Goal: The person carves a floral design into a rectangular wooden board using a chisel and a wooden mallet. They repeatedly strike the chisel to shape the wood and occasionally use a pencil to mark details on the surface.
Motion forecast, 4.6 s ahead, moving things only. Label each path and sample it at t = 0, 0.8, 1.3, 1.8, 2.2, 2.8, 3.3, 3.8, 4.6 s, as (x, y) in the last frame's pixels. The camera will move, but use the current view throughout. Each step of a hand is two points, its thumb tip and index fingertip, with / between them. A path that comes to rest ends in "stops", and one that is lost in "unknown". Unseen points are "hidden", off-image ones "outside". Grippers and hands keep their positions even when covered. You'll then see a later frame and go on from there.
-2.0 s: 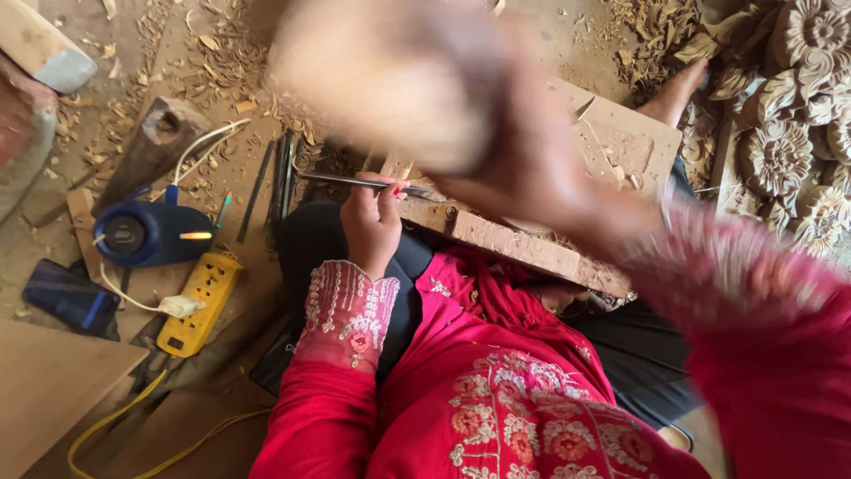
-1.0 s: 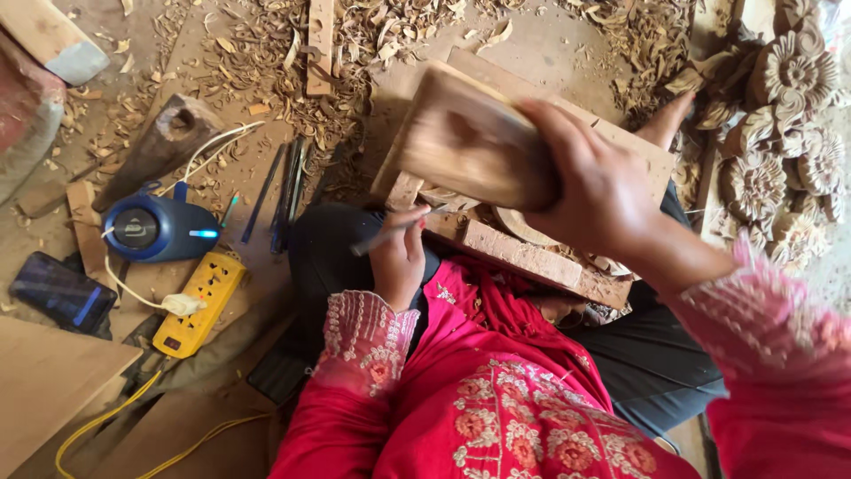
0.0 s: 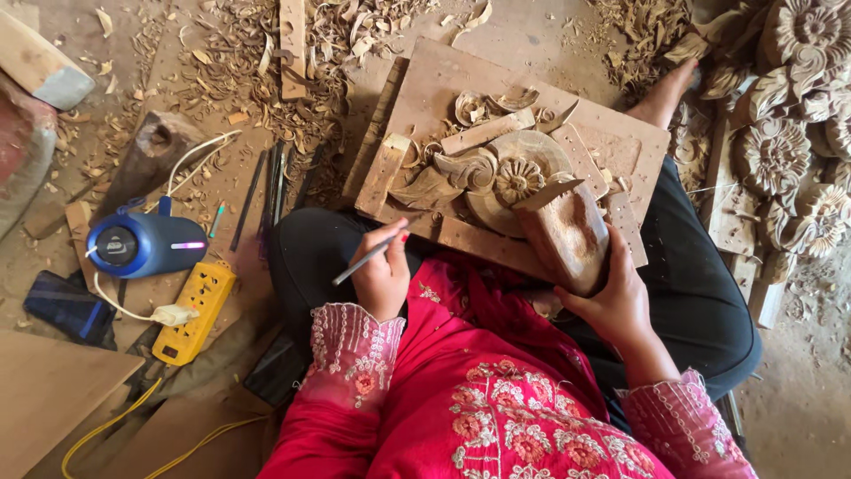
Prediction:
wooden mallet: (566, 237) (551, 255) (422, 397) (553, 304) (582, 271) (586, 274) (584, 274) (586, 274) (437, 161)
steel chisel: (376, 250) (401, 262) (404, 261) (395, 251) (438, 222) (389, 215) (384, 216) (327, 207) hidden
left hand: (401, 232)/(397, 226) (417, 229)/(409, 226) (419, 227)/(411, 229) (408, 221)/(404, 219) (423, 221)/(426, 217) (416, 225)/(412, 222) (410, 229)/(406, 227) (363, 200)/(353, 196) (393, 197)/(387, 182)
right hand: (557, 290)/(612, 224) (551, 309)/(597, 232) (465, 428)/(393, 407) (558, 355)/(576, 289) (580, 324)/(609, 255) (578, 326)/(613, 260) (578, 325)/(614, 260) (579, 326)/(616, 261) (464, 201)/(427, 169)

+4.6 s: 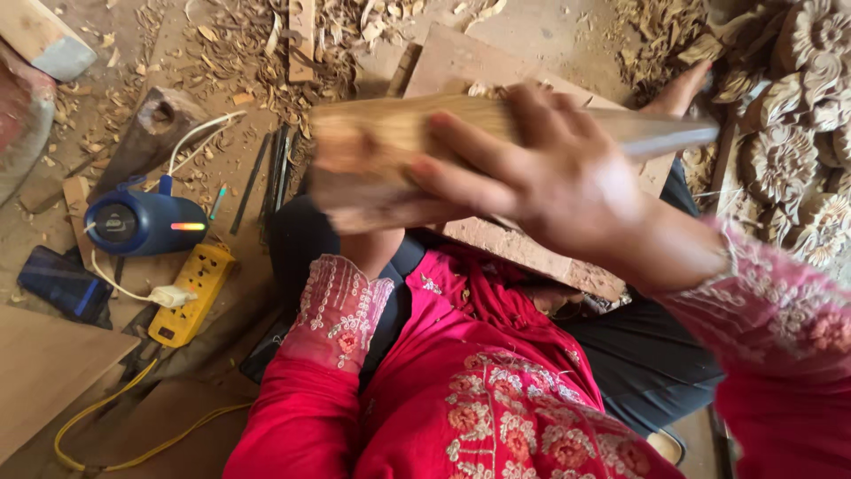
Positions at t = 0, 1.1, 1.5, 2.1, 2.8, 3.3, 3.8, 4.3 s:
wooden mallet: (452, 153) (571, 166) (564, 181) (481, 199) (599, 209) (572, 196) stops
steel chisel: hidden (375, 204) (411, 229) (380, 228) (344, 226) (356, 157) (360, 137) (373, 139)
left hand: (403, 190)/(398, 175) (404, 198)/(399, 195) (433, 211)/(427, 205) (432, 218)/(427, 213) (380, 213)/(377, 205) (395, 160)/(389, 151) (397, 144)/(390, 142) (406, 148)/(398, 148)
right hand: (476, 195)/(443, 160) (574, 238)/(645, 141) (577, 261)/(654, 159) (485, 217)/(417, 237) (598, 264)/(647, 185) (573, 254)/(621, 173) (579, 251)/(622, 172) (580, 251)/(621, 171)

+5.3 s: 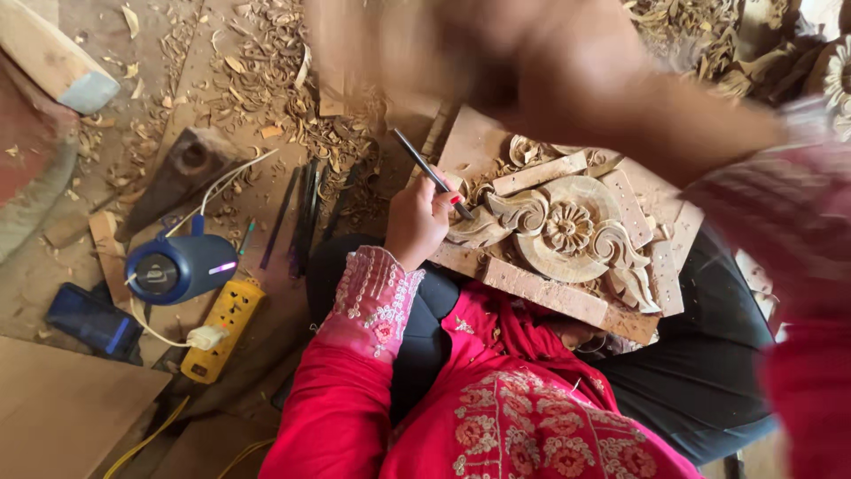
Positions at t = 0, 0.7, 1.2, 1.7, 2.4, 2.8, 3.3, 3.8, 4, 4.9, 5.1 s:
wooden mallet: hidden (578, 229) (571, 229) (577, 224) (562, 243) (438, 426) (458, 382) (577, 285) stops
steel chisel: (433, 174) (395, 185) (416, 279) (441, 287) (450, 287) (444, 281) (436, 244) (427, 206) (435, 221) (417, 163) (422, 165)
left hand: (453, 192)/(446, 185) (408, 191)/(409, 190) (434, 257)/(426, 253) (455, 268)/(441, 271) (460, 261)/(448, 263) (456, 258)/(446, 264) (405, 232)/(405, 232) (441, 211)/(437, 206) (451, 213)/(442, 210) (433, 184)/(427, 177) (436, 186)/(433, 180)

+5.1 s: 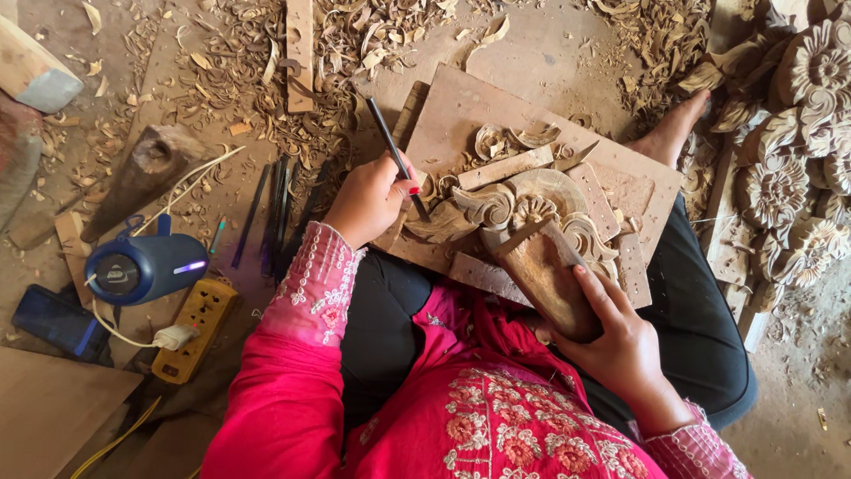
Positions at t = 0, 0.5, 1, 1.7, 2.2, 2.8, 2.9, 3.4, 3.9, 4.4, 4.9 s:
wooden mallet: (553, 279) (579, 169) (559, 194) (540, 219) (543, 206) (546, 206) (545, 206) (547, 126) (426, 225) (577, 249) (614, 277)
steel chisel: (398, 158) (399, 142) (422, 146) (407, 155) (361, 263) (397, 279) (397, 278) (374, 253) (343, 224) (309, 193) (150, 281)
left hand: (413, 180)/(410, 173) (412, 168)/(410, 165) (429, 174)/(425, 170) (409, 167)/(410, 168) (377, 250)/(366, 249) (410, 257)/(400, 263) (411, 257)/(401, 261) (397, 234)/(393, 227) (387, 208)/(383, 204) (318, 188)/(316, 186) (174, 270)/(162, 277)
right hand: (552, 334)/(581, 266) (557, 218)/(650, 143) unknown

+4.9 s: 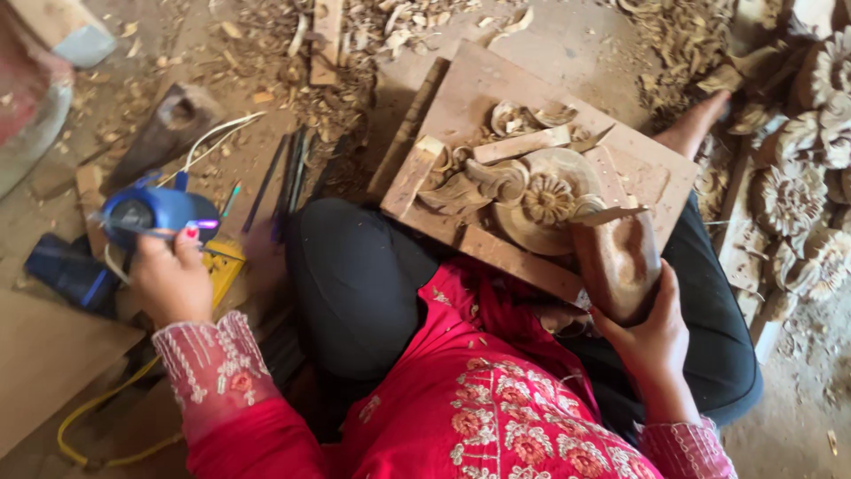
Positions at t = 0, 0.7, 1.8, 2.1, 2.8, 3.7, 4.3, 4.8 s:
wooden mallet: (617, 262) (638, 254) (648, 256) (647, 256) (645, 257) (637, 270) (663, 188) (701, 196)
steel chisel: (166, 237) (293, 197) hidden hidden hidden hidden hidden hidden
thin black chisel: hidden hidden hidden hidden (260, 149) (540, 169) (532, 177) (526, 213)
left hand: (191, 229)/(178, 235) (311, 189)/(302, 179) (312, 207)/(291, 199) (287, 191)/(290, 190) (272, 167)/(260, 162) (578, 165)/(559, 173) (566, 165)/(552, 179) (564, 193)/(554, 204)
right hand: (593, 312)/(664, 262) (608, 301)/(684, 262) (617, 306)/(689, 267) (616, 306)/(687, 266) (609, 306)/(683, 270) (612, 316)/(680, 271) (632, 256)/(718, 162) (653, 263)/(701, 194)

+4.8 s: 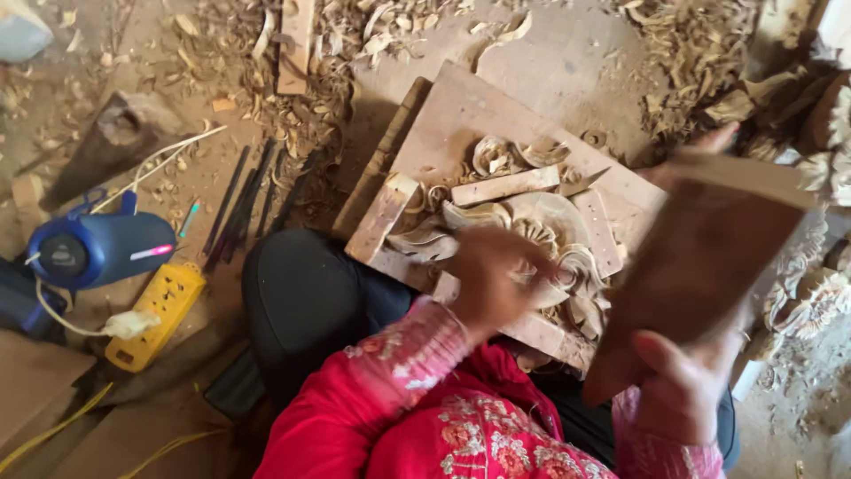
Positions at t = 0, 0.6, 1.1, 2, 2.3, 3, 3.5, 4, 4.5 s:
wooden mallet: (698, 266) (708, 288) (724, 295) (676, 241) (671, 248) (669, 313) (593, 326) (652, 306) (639, 203)
thin black chisel: (512, 266) (512, 241) (503, 219) (498, 227) (494, 225) (545, 289) (448, 169) (521, 213) (525, 201)
left hand: (552, 249)/(542, 258) (556, 245)/(537, 244) (531, 218)/(523, 224) (532, 213)/(520, 224) (530, 215)/(520, 222) (551, 286)/(540, 281) (461, 200)/(458, 197) (492, 223)/(507, 210) (501, 227)/(496, 209)
right hand: (642, 337)/(699, 259) (655, 347)/(731, 285) (665, 326)/(735, 253) (631, 318)/(719, 230) (588, 313)/(688, 208) (623, 366)/(686, 299) (565, 383)/(642, 338) (601, 353)/(697, 329) (640, 255)/(730, 223)

